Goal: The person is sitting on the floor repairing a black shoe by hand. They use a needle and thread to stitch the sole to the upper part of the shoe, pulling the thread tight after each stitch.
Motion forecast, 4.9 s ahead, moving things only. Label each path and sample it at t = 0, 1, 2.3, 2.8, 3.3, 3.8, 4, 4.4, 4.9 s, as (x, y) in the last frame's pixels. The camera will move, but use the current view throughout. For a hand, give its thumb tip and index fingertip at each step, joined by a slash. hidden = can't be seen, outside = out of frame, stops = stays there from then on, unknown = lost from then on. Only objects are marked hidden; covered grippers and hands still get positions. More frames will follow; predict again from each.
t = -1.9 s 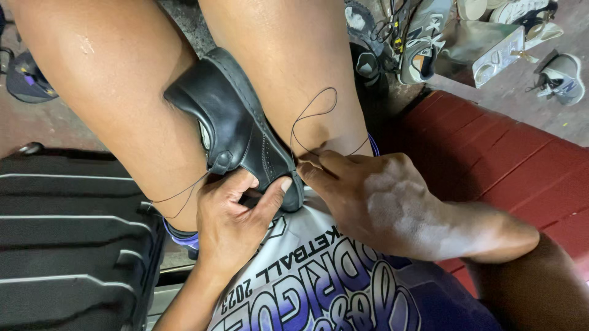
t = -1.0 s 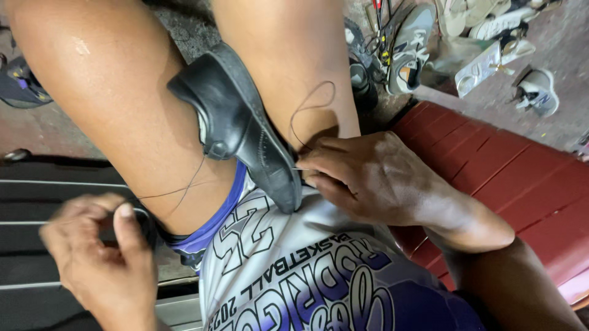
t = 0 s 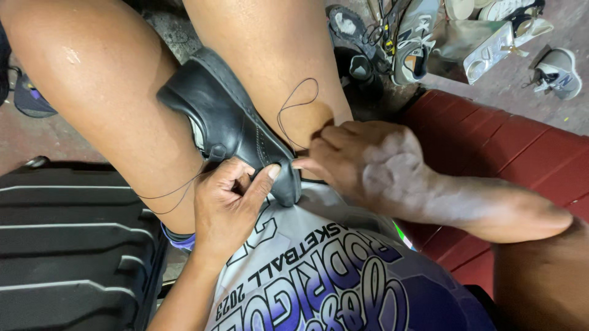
black leather shoe: (230, 127) (228, 122) (221, 114) (218, 109) (234, 123) (245, 117) (239, 121) (239, 123) (234, 121)
stitching awl needle: (298, 163) (293, 169) (291, 153) (297, 154) (303, 155) (314, 154) (308, 158) (307, 158) (301, 157)
black sewing thread: (281, 111) (281, 111) (281, 111) (281, 111) (281, 111) (205, 171) (229, 168) (202, 176) (184, 181)
left hand: (273, 169)/(250, 191) (271, 172)/(270, 170) (275, 166)/(260, 181) (276, 163)/(265, 172) (230, 183)/(220, 171) (200, 213)/(208, 210) (223, 180)/(235, 183) (261, 171)/(265, 178) (266, 166)/(271, 172)
right hand: (304, 181)/(332, 155) (324, 178)/(297, 162) (323, 168)/(302, 147) (308, 158)/(296, 143) (315, 154)/(310, 147) (331, 157)/(317, 149) (324, 161)/(316, 153) (333, 163)/(313, 153) (326, 158)/(311, 154)

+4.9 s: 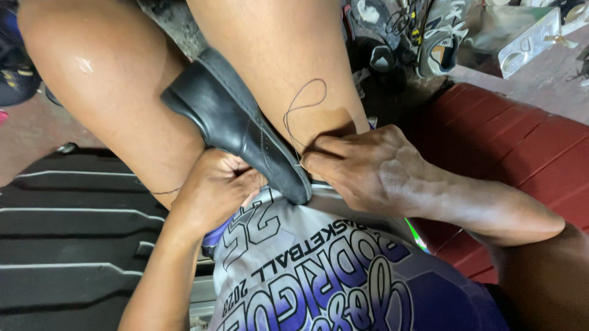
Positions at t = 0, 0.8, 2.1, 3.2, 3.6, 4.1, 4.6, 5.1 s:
black leather shoe: (237, 127) (235, 133) (222, 126) (224, 131) (234, 140) (231, 134) (234, 140) (231, 127)
stitching awl needle: (303, 165) (327, 159) (344, 184) (308, 192) (336, 179) (308, 171) (302, 184) (302, 173)
black sewing thread: (189, 188) (296, 151) (305, 159) (265, 179) (300, 170) (194, 185) (185, 187) (190, 180)
left hand: (270, 171)/(275, 177) (261, 180)/(260, 184) (264, 203)/(258, 148) (301, 205)/(275, 142) (240, 192)/(234, 179) (97, 232)/(99, 260) (255, 183)/(244, 172) (149, 200)/(153, 221)
right hand: (330, 166)/(313, 162) (322, 165)/(361, 152) (337, 196)/(340, 190) (325, 179)/(303, 150) (320, 207)/(308, 149) (281, 187)/(273, 146) (299, 202)/(295, 126) (275, 199)/(279, 130)

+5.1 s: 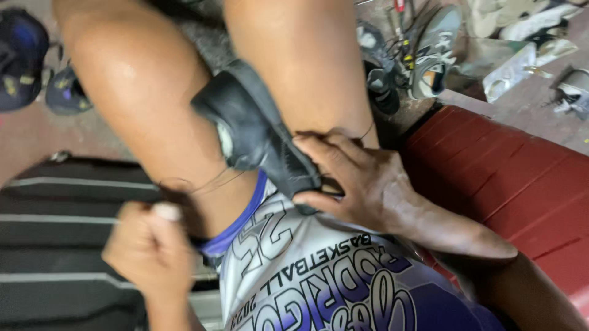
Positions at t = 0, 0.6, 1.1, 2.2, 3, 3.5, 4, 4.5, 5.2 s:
black leather shoe: (257, 132) (256, 138) (251, 135) (252, 135) (247, 132) (246, 132) (243, 130) (243, 131) (252, 134)
stitching awl needle: (322, 178) (316, 175) (312, 176) hidden (306, 172) (309, 165) (299, 162) (303, 166) (311, 170)
black sewing thread: (202, 185) (201, 192) (211, 190) (324, 147) (202, 177) (202, 177) (202, 177) (202, 177) (219, 179)
left hand: (164, 203)/(165, 225) (264, 186)/(265, 175) (252, 186)/(239, 211) (296, 180)/(268, 189) (287, 181)/(283, 179) (288, 179)/(269, 199) (289, 175)/(269, 198) (218, 212)/(218, 206) (225, 221)/(228, 221)
right hand: (294, 204)/(302, 136) (298, 198)/(299, 142) (297, 198)/(299, 148) (329, 144)/(328, 158) (342, 179)/(311, 164) (340, 174)/(323, 147) (331, 177)/(312, 157) (320, 167)/(313, 163) (331, 172)/(316, 162)

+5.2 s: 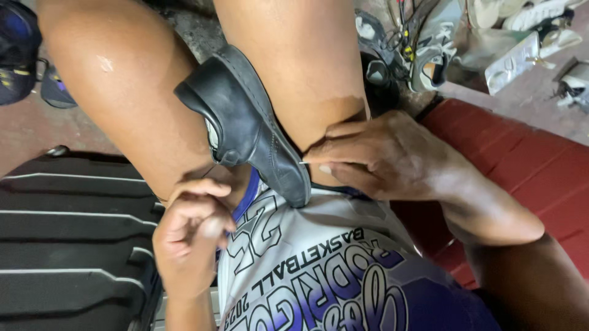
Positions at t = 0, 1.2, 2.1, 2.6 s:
black leather shoe: (244, 126) (251, 119) (234, 116) (234, 116)
stitching awl needle: (306, 163) (316, 154) (359, 140) (329, 169)
black sewing thread: (207, 173) (202, 168) (318, 147) (329, 146)
left hand: (219, 216)/(222, 216) (267, 170)/(254, 187) (269, 197)/(251, 182) (289, 162)/(289, 151)
right hand: (327, 165)/(312, 155) (341, 166)/(323, 148) (345, 156)/(395, 147) (324, 191)/(330, 149)

